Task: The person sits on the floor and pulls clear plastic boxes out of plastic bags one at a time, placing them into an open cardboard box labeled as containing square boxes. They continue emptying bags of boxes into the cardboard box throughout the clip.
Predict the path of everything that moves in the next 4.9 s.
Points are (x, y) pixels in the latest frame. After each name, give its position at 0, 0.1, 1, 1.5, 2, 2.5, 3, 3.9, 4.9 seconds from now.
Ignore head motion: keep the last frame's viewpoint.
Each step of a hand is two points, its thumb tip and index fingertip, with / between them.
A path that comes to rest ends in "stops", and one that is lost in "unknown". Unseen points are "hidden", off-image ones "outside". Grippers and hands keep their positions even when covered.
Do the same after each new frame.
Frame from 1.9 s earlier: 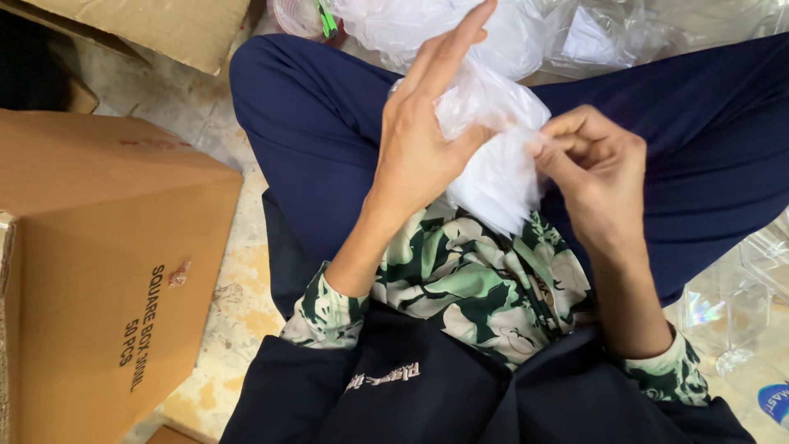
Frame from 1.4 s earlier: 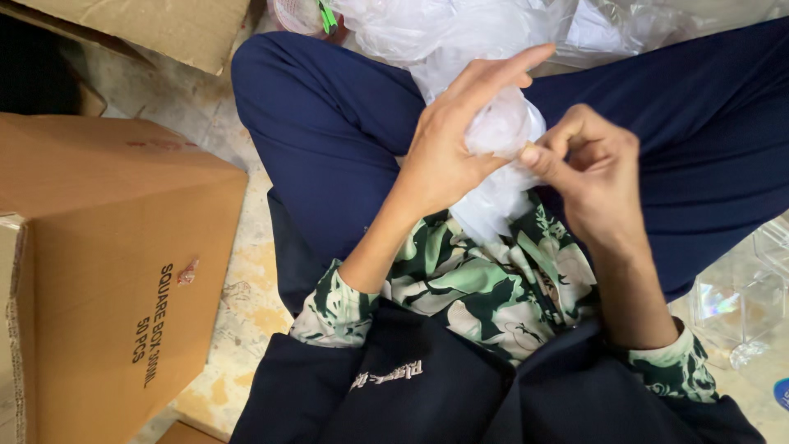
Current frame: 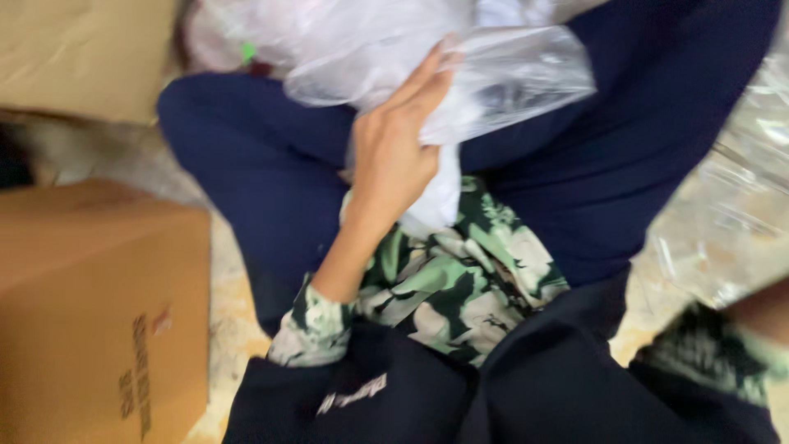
bunch of thin plastic bags: (432, 185) (439, 184) (420, 185) (415, 190) (365, 146) (380, 164) (419, 150) (422, 164) (412, 180)
clear square plastic box: hidden hidden (494, 119) (489, 137) (454, 95) (389, 49) hidden hidden hidden
clear plastic bag: (512, 76) (524, 77) (436, 81) (445, 98) (421, 84) (395, 68) hidden hidden hidden
left hand: (424, 133)/(458, 57) (427, 137)/(463, 58) (402, 142)/(417, 55) (404, 145)/(433, 58) (436, 162)/(475, 107) (466, 169)/(511, 100) (443, 91)/(393, 5) (398, 127)/(415, 78) (385, 155)/(400, 150)

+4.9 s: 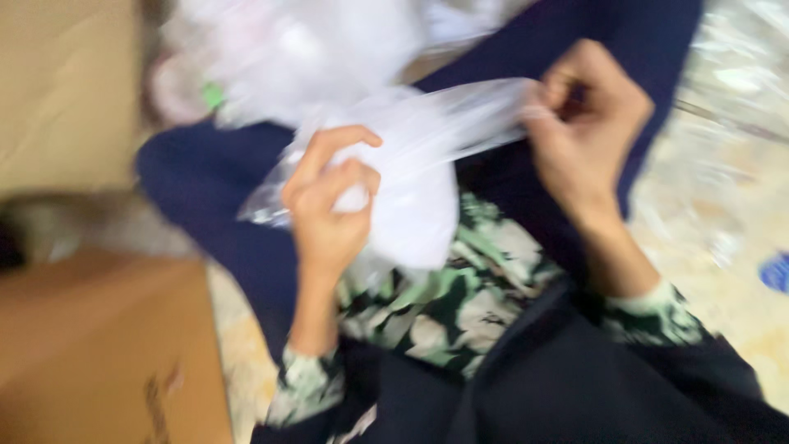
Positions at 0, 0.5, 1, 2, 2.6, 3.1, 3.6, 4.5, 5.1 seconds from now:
bunch of thin plastic bags: (388, 197) (423, 187) (445, 186) (390, 172) (375, 165) (389, 148) (395, 133) (397, 187) (396, 186)
clear plastic bag: (475, 113) (492, 78) (515, 69) (381, 69) hidden hidden hidden hidden hidden
clear plastic bag: hidden hidden hidden hidden hidden hidden hidden (450, 105) (438, 153)
left hand: (358, 178)/(371, 170) (397, 146)/(416, 80) (422, 147)/(443, 62) (468, 170)/(540, 112) (372, 106)/(332, 37) (429, 131)/(323, 38) (441, 139)/(356, 38) (417, 162)/(431, 143) (399, 123)/(384, 132)

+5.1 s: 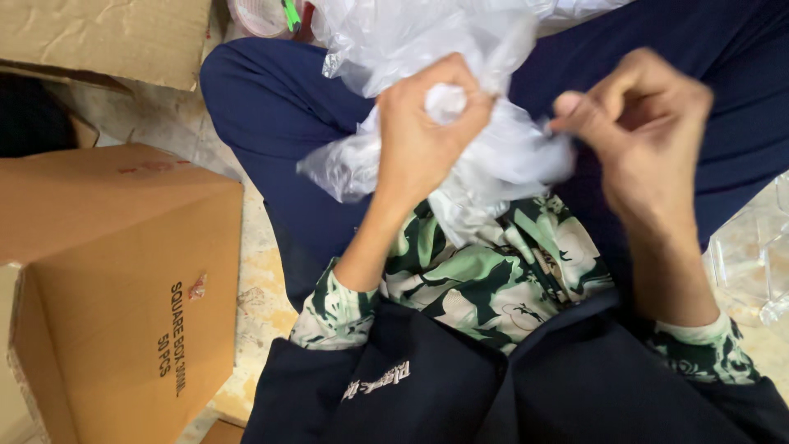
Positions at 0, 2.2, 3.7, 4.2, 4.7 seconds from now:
bunch of thin plastic bags: (469, 160) (496, 172) (418, 150) (432, 144) (467, 144)
clear plastic bag: (524, 136) (615, 77) (416, 27) hidden hidden
left hand: (494, 95)/(475, 101) (509, 102)/(536, 19) (540, 120)/(574, 77) (429, 53)/outside (474, 86)/outside
right hand: (552, 101)/(592, 122) (720, 131)/outside (473, 85)/(475, 76) (458, 79)/(471, 42) (505, 106)/(512, 94)

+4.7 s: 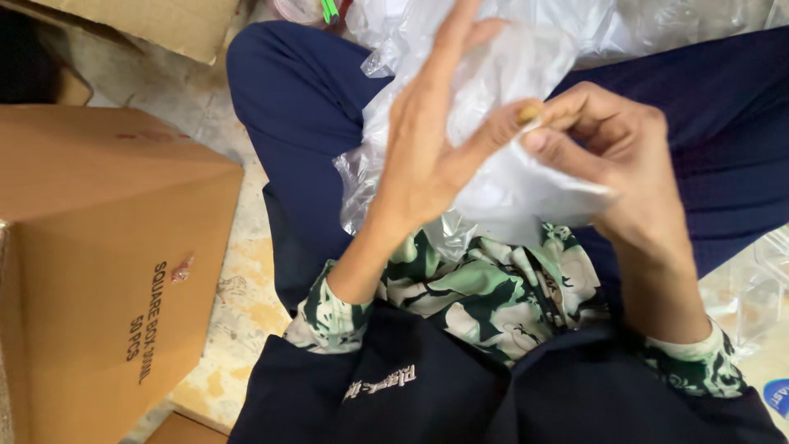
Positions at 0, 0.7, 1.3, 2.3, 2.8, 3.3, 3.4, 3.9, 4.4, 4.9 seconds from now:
bunch of thin plastic bags: (499, 166) (491, 171) (480, 189) (449, 176) (448, 134) (457, 139) (450, 145) (440, 174) (465, 162) (454, 127)
clear square plastic box: hidden hidden hidden hidden hidden outside (731, 174) (585, 126) (554, 74) outside
clear plastic bag: hidden (535, 129) (533, 89) (556, 117) (603, 111) (622, 98) (620, 110) (562, 46) (532, 48) outside
left hand: (525, 115)/(468, 2) (488, 108)/(498, 87) (514, 139)/(508, 119) (443, 137)/(490, 91) (502, 119)/(537, 57) (516, 114)/(561, 42) (518, 119)/(568, 41) (508, 140)/(573, 57) (546, 190)/(639, 129) (531, 114)/(602, 80)
right hand: (535, 135)/(543, 125) (569, 130)/(580, 128) (521, 146)/(535, 145) (625, 127)/(638, 122) unknown

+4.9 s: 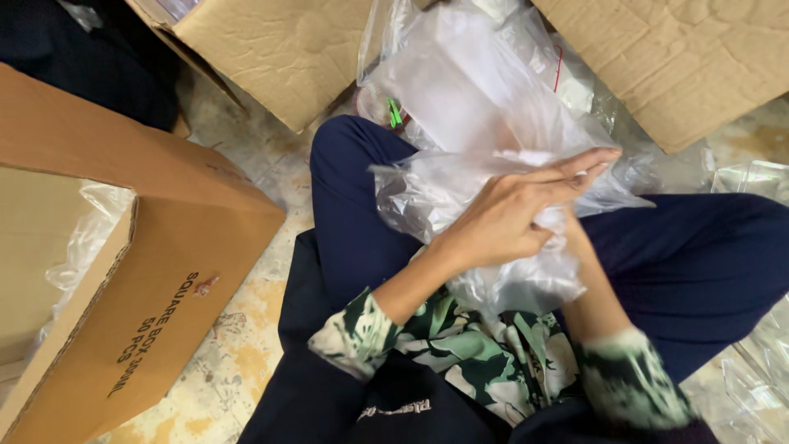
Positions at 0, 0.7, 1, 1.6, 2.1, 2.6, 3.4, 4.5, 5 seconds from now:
bunch of thin plastic bags: (475, 216) (501, 195) (494, 215) (475, 233) (475, 234) (473, 234) (466, 239) (461, 234) (463, 227)
clear plastic bag: hidden hidden hidden (531, 159) (535, 174) (506, 197) (549, 195) (599, 179) (617, 191)
left hand: (535, 219)/(589, 204) (528, 147)/(531, 98) (524, 190)/(533, 112) (494, 188)/(502, 180) (506, 194)/(490, 193) (520, 224)/(512, 205) (490, 201)/(477, 190) (494, 196)/(539, 138) (527, 215)/(573, 155)
right hand: (496, 183)/(501, 148) (656, 404)/(616, 348) (556, 194)/(564, 165) (532, 199)/(557, 204) (546, 204)/(554, 207) (515, 238)/(531, 231) (581, 194)/(603, 200) (689, 196)/(740, 148) (706, 265)/(779, 141)

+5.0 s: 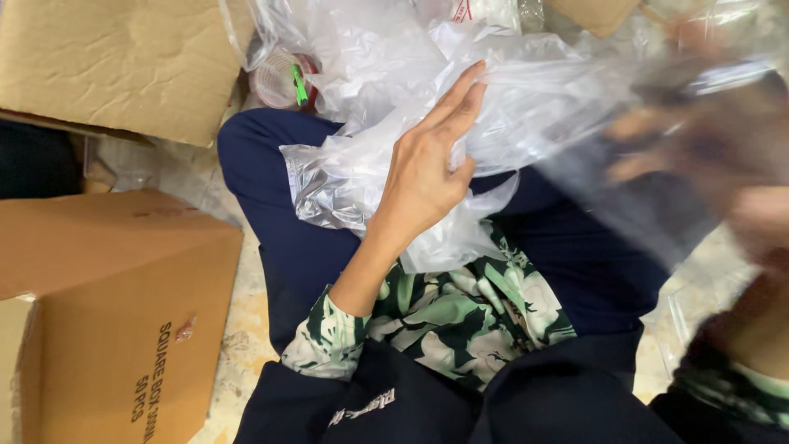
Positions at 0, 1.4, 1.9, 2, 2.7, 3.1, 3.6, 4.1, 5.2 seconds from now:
bunch of thin plastic bags: (394, 197) (370, 201) (377, 212) (387, 213) (389, 228) (401, 235) (404, 232) (398, 227) (433, 188)
clear square plastic box: (647, 166) (466, 127) (479, 67) (616, 131) (439, 107) (465, 114) (499, 96) (479, 93) (521, 98)
clear plastic bag: (542, 105) (441, 126) (457, 75) (583, 127) (414, 109) (438, 111) (466, 106) (450, 102) (484, 101)
left hand: (459, 161)/(483, 80) (448, 189)/(492, 124) (460, 198)/(511, 165) (475, 210)/(519, 177) (473, 196)/(497, 136) (491, 216)/(521, 161) (437, 165)/(430, 155) (466, 175)/(467, 165) (412, 153)/(382, 108)
right hand: (618, 190)/(681, 3) (479, 144)/(487, 106) (438, 129)/(435, 115) (416, 108)/(411, 115) (481, 154)/(473, 81) (466, 143)/(481, 60) (538, 83)/(533, 68) (457, 137)/(497, 64) (491, 169)/(498, 170)

